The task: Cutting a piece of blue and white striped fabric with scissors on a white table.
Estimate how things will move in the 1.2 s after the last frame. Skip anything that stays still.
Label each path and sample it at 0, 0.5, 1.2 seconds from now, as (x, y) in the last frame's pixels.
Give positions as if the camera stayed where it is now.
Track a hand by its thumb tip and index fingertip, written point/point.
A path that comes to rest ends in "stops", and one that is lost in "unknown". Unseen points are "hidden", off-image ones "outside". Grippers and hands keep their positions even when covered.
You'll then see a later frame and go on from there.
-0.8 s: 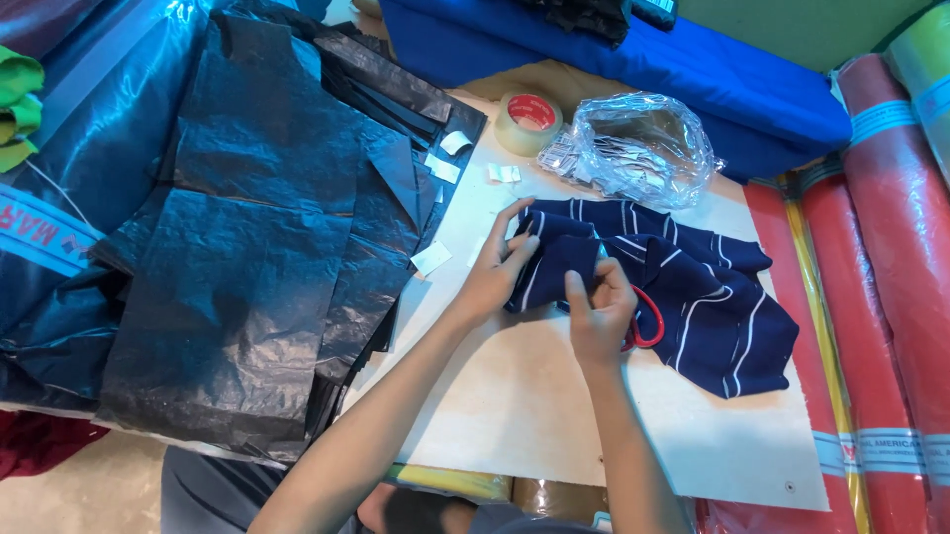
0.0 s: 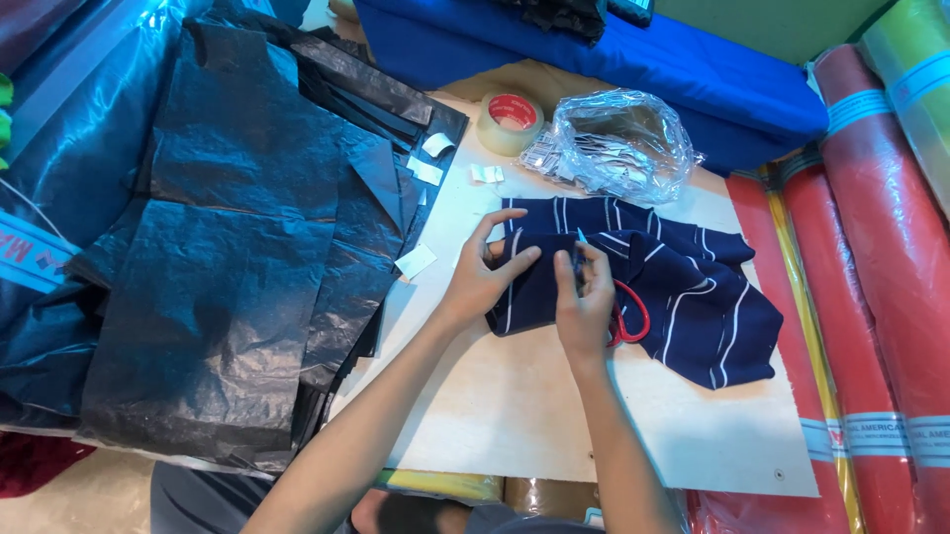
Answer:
left hand: (539, 251)/(528, 208) (547, 270)/(529, 208) (593, 323)/(592, 277)
right hand: (559, 254)/(573, 244) (578, 254)/(601, 235) (612, 297)/(625, 274)

